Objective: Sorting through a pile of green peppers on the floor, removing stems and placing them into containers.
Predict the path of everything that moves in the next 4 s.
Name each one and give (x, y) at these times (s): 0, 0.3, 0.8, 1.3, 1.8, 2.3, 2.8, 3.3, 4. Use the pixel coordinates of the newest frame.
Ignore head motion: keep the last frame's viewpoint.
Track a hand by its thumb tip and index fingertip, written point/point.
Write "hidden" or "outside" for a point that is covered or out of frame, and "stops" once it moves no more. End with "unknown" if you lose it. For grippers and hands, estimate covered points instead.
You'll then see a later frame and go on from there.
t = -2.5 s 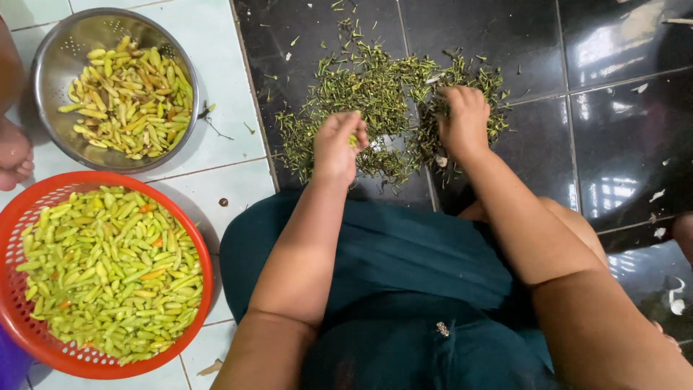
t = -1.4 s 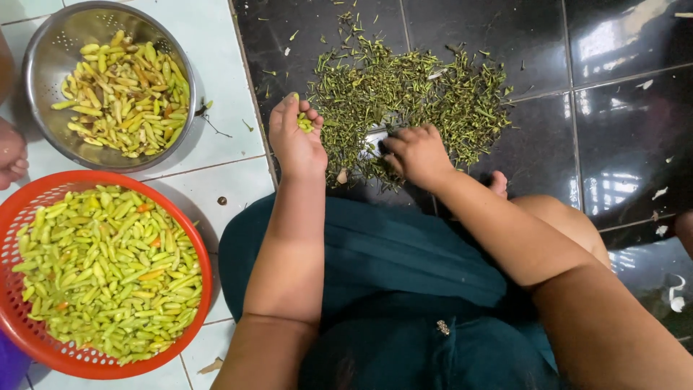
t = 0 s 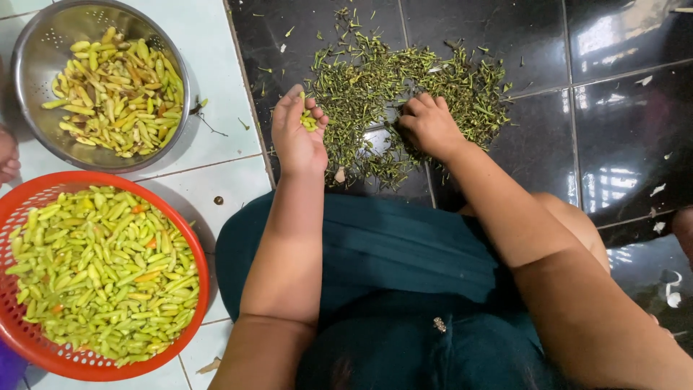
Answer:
handful of small green peppers: (309, 121) (349, 135) (371, 152) (335, 125) (337, 122) (345, 124) (357, 128) (363, 133) (355, 132)
left hand: (297, 100)/(298, 92) (352, 109)/(355, 107) (387, 127)/(388, 130) (330, 109)/(334, 96) (328, 101)/(342, 92) (337, 101)/(349, 94) (336, 96)/(367, 101) (341, 94)/(375, 102) (341, 93)/(373, 99)
right hand: (407, 129)/(405, 125) (405, 124)/(407, 120) (394, 121)/(396, 121) (404, 106)/(405, 100) (349, 110)/(354, 104) (376, 105)/(375, 99) (365, 132)/(367, 116) (377, 125)/(382, 123) (356, 143)/(361, 140)

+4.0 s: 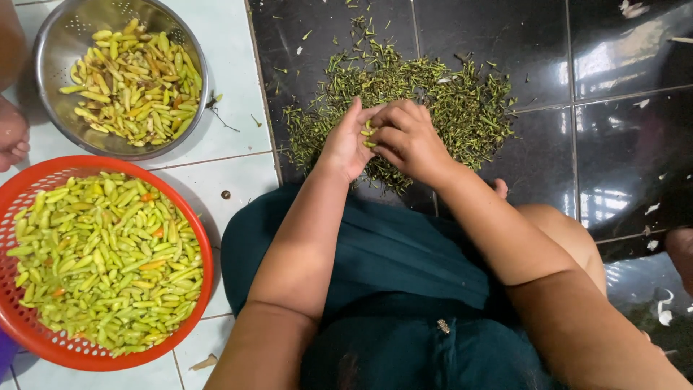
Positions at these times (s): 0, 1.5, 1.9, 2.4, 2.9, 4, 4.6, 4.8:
handful of small green peppers: (368, 134) (325, 119) (353, 133) (339, 127) (326, 120) (331, 120) stops
left hand: (357, 96)/(387, 104) (320, 102)/(322, 95) (358, 109)/(361, 109) (380, 125)/(382, 127) (318, 100)/(327, 99) (323, 99)/(332, 96) stops
right hand: (370, 144)/(376, 141) (373, 150)/(379, 145) (388, 122)/(391, 122) (384, 116)/(390, 118) (396, 131)/(398, 123) (373, 124)/(374, 115) (378, 119)/(378, 113) (379, 118)/(381, 114)

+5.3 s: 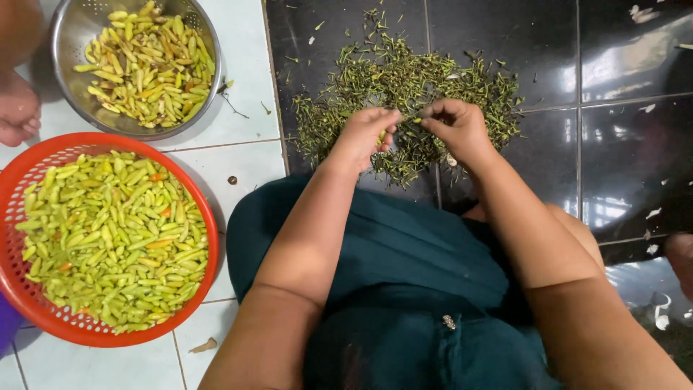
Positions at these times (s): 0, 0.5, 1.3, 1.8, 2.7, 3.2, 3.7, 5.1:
handful of small green peppers: (382, 136) (383, 157) (279, 180) hidden hidden hidden hidden hidden
small green pepper: (418, 120) (408, 133) hidden hidden hidden hidden hidden hidden
left hand: (399, 110)/(396, 119) (406, 137)/(402, 137) (282, 153)/(277, 159) (50, 242)/(48, 235) (330, 136)/(336, 132) (338, 111)/(340, 110) (387, 139)/(386, 132) (144, 105)/(149, 95)
right hand: (420, 122)/(424, 113) (410, 135)/(414, 131) (441, 149)/(443, 146) (460, 133)/(464, 148) (417, 133)/(420, 125) (406, 128)/(413, 125) (390, 140)/(393, 138) (238, 83)/(240, 81)

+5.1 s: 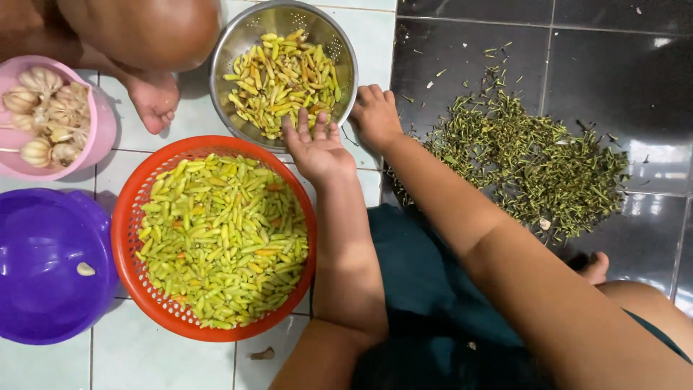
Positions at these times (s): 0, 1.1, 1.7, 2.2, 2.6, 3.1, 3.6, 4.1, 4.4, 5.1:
left hand: (286, 127)/(288, 118) (476, 155)/(472, 148) (482, 165)/(479, 155) (479, 165)/(482, 163) (474, 161)/(483, 161) (486, 162)/(485, 163) (480, 160)/(480, 165) (337, 104)/(338, 107) (267, 120)/(268, 118) (296, 109)/(304, 94)
right hand: (350, 114)/(353, 113) (480, 157)/(486, 156) (483, 158)/(487, 154) (485, 161)/(487, 161) (510, 148)/(514, 151) (496, 151)/(497, 157) (490, 160)/(492, 160) (511, 155)/(514, 155) (505, 166)/(513, 161) (444, 197)/(453, 165)

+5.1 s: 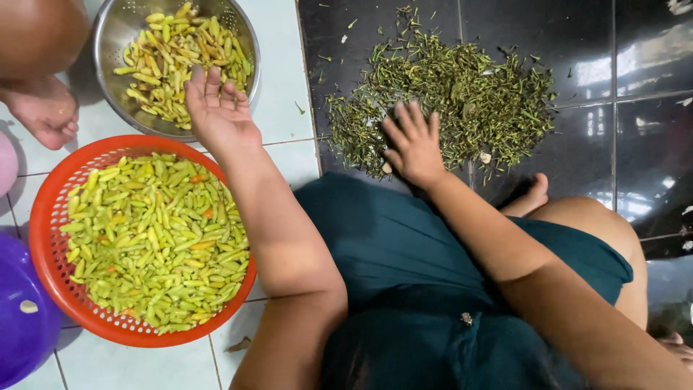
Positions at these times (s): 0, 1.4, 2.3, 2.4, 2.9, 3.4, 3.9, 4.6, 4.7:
left hand: (187, 85)/(198, 69) (279, 61)/(287, 59) (363, 108)/(366, 109) (363, 109)/(366, 110) (370, 112)/(373, 112) (223, 73)/(222, 66) (196, 90)/(207, 81) (290, 84)/(299, 89) (316, 105)/(322, 106)
right hand: (382, 150)/(383, 115) (368, 150)/(372, 148) (376, 117)/(379, 117) (376, 114)/(377, 116) (385, 107)/(385, 109) (460, 90)/(459, 92) (345, 166)/(335, 136) (490, 139)/(494, 131) (512, 140)/(518, 138)

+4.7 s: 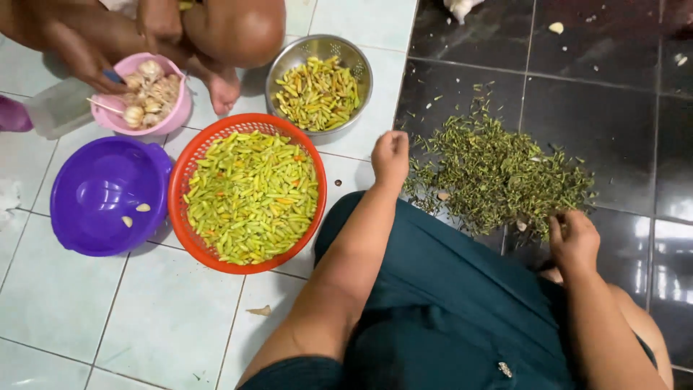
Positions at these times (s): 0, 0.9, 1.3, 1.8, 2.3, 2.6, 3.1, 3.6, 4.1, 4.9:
pile of green pepper stems: (496, 173) (496, 173) (499, 172) (487, 170) (488, 167) (501, 168) (492, 163) (502, 158) (514, 156) (497, 163)
left hand: (402, 134)/(405, 137) (376, 140)/(358, 143) (335, 175)/(322, 174) (324, 188)/(313, 192) (311, 173)/(296, 182) (321, 153)/(299, 168) (314, 152)/(291, 168) (319, 145)/(295, 160) (325, 143)/(300, 158) (324, 144)/(301, 159)
right hand: (550, 217)/(555, 217) (551, 211)/(558, 209) (504, 198)/(529, 175) (521, 205)/(529, 192) (505, 166)/(515, 147) (448, 170)/(450, 146) (531, 201)/(556, 178) (512, 182)/(509, 174) (480, 197)/(476, 175) (508, 186)/(515, 170)

